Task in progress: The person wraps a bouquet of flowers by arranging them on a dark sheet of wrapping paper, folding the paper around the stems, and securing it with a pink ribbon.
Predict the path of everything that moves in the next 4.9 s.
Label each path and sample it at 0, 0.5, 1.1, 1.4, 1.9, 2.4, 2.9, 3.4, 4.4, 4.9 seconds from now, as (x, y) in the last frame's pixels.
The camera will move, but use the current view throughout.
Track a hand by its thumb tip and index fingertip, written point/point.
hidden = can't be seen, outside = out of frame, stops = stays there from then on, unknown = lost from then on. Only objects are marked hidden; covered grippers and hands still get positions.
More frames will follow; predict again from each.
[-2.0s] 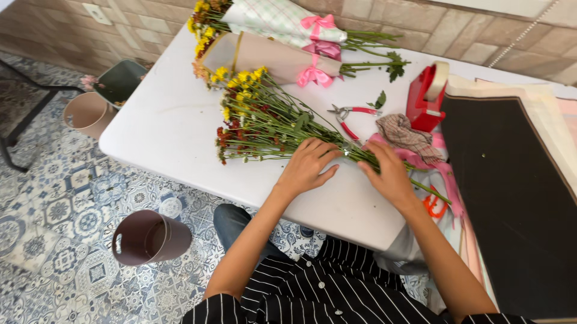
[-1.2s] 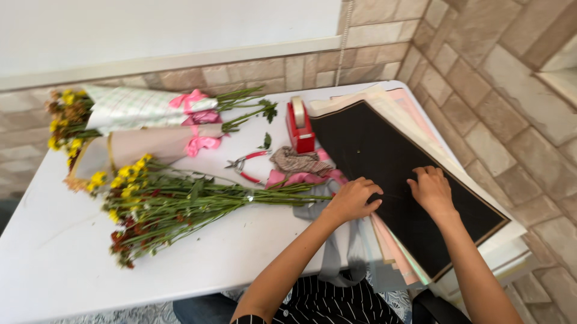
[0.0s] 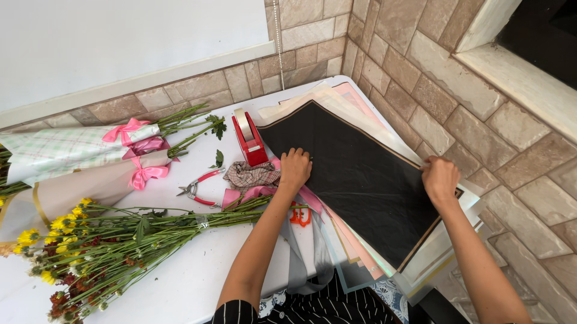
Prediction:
black gold-bordered wrapping paper: (356, 184) (344, 185) (304, 188) (291, 161) (287, 159) (277, 173) (252, 185) (227, 203) (226, 197) (227, 195)
left hand: (312, 162)/(307, 157) (342, 138)/(332, 141) (315, 153)/(305, 132) (299, 147)/(297, 130) (255, 138)/(254, 124) (176, 158)/(173, 145) (91, 225)/(85, 216) (73, 257)/(82, 244) (94, 295)/(89, 285) outside/(87, 317)
right hand: (422, 168)/(426, 163) (390, 194)/(391, 194) (318, 225)/(326, 210) (296, 169)/(308, 146) (316, 122)/(310, 118) (343, 99)/(338, 96) (346, 123)/(346, 120) (325, 150)/(312, 148) (307, 131)/(299, 138) (306, 134)/(300, 134)

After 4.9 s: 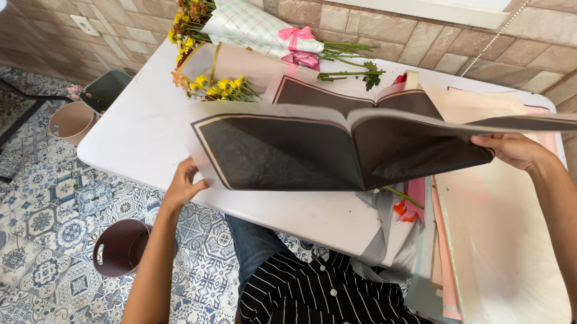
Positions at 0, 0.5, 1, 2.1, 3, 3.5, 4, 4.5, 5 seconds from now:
bunch of yellow, red and white flowers: (230, 92) (230, 92) (230, 92) (230, 92) (230, 92) (266, 134) (262, 134) (261, 157) (255, 201)
black gold-bordered wrapping paper: (356, 148) (344, 134) (343, 145) (346, 146) (361, 117) (371, 113) (375, 111) (362, 117) (350, 129)
left hand: (213, 179)/(217, 171) (228, 186)/(226, 189) (222, 171)/(202, 163) (306, 127)/(302, 109) (323, 138)/(331, 133) (323, 174)/(329, 145) (294, 166)/(319, 144) (310, 177)/(323, 175) (313, 217)/(334, 209)
right hand: (475, 140)/(466, 135) (476, 132)/(472, 134) (480, 132)/(478, 137) (481, 147)/(489, 127) (358, 155)/(351, 138) (375, 136)/(372, 151) (379, 137)/(374, 141) (353, 154)/(351, 152) (342, 179)/(334, 164)

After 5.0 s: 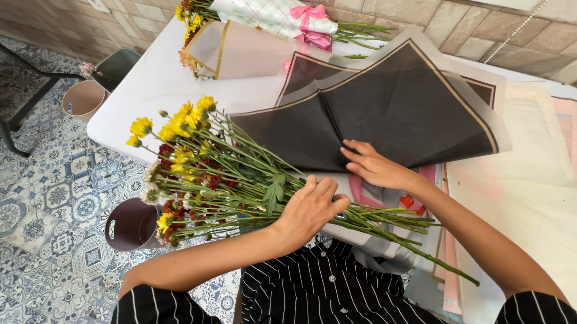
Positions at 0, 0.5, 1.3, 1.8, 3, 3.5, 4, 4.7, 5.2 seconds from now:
bunch of yellow, red and white flowers: (257, 187) (314, 142) (396, 114) (403, 107) (309, 132) (318, 114) (318, 115) (298, 129) (303, 134)
black gold-bordered wrapping paper: (361, 117) (378, 120) (358, 137) (354, 146) (312, 166) (322, 167) (322, 168) (316, 172) (316, 179)
left hand: (317, 206)/(338, 199) (359, 187)/(378, 184) (294, 98)/(281, 90) (289, 111)/(274, 102) (238, 156)/(212, 132) (277, 162)/(275, 150) (277, 162)/(277, 138) (282, 162)/(278, 153) (298, 189)/(283, 179)
right hand: (349, 169)/(341, 153) (364, 221)/(360, 171) (419, 195)/(433, 158) (410, 188)/(424, 146) (338, 186)/(334, 158) (347, 177)/(347, 143) (344, 175)/(345, 140) (327, 179)/(331, 141) (341, 189)/(342, 152)

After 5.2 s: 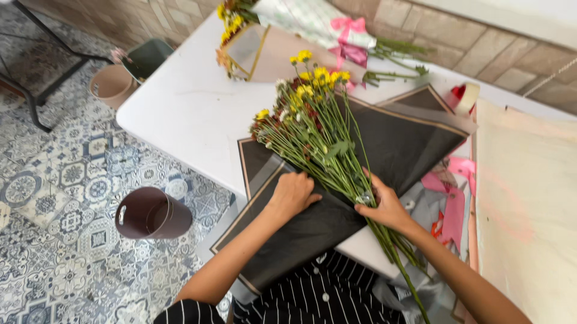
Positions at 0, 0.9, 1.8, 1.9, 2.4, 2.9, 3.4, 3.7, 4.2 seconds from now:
bunch of yellow, red and white flowers: (329, 146) (327, 147) (303, 97) stops
black gold-bordered wrapping paper: (338, 193) (337, 186) (338, 188) (337, 188) (353, 158) (355, 146) (361, 146) stops
left hand: (318, 201)/(303, 189) (313, 207)/(306, 183) (332, 212)/(316, 202) (338, 233)/(319, 213) (329, 218)/(332, 202) (341, 186)/(344, 172) (356, 187)/(362, 163) (355, 187)/(361, 164) (359, 176)/(365, 158)
right hand: (362, 207)/(366, 169) (362, 208)/(365, 172) (336, 232)/(333, 229) (340, 225)/(339, 223) (370, 195)/(368, 186) (374, 185)/(384, 166) (378, 183)/(382, 172) (376, 162)/(395, 141) (368, 164)/(364, 147)

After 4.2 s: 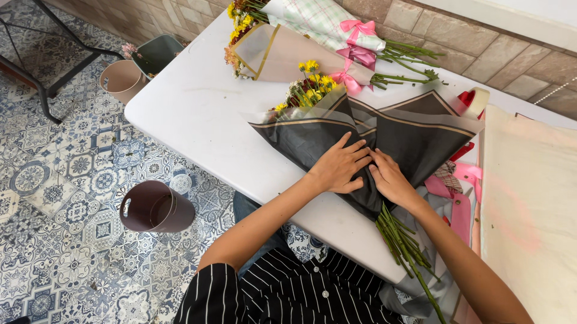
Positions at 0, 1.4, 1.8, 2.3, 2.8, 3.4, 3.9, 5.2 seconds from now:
left hand: (363, 179)/(369, 161) (368, 172)/(357, 156) (369, 170)/(356, 153) (361, 164)/(353, 156) (354, 174)/(348, 161) (350, 175)/(353, 155) (351, 174)/(353, 155) (352, 174)/(359, 153)
right hand: (372, 167)/(369, 149) (387, 186)/(412, 162) (368, 183)/(372, 170) (362, 171)/(389, 153) (364, 162)/(364, 141) (356, 153)/(362, 139) (354, 152)/(353, 140) (377, 113)/(351, 129)

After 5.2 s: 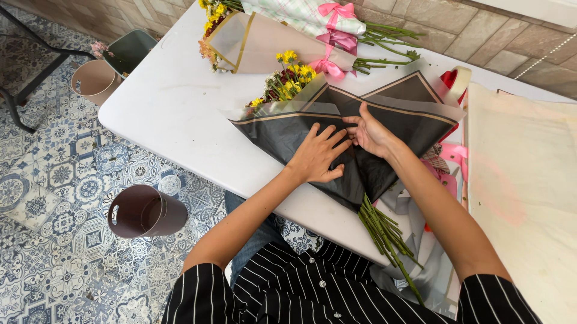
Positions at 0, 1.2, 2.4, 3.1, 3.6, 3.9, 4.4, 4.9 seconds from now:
black gold-bordered wrapping paper: (350, 144) (350, 143) (322, 136) (307, 141) stops
left hand: (344, 165)/(349, 143) (346, 165)/(348, 146) (335, 179)/(332, 179) (347, 194)/(343, 174) (326, 192)/(328, 175) (318, 188)/(322, 184) (319, 185)/(319, 182) (312, 181)/(309, 177)
right hand: (365, 100)/(340, 119) (383, 176)/(397, 166) (351, 194)/(354, 172) (352, 197)/(341, 188) (353, 198)/(334, 182) (351, 197)/(333, 184) (345, 194)/(342, 189) (437, 132)/(436, 132)

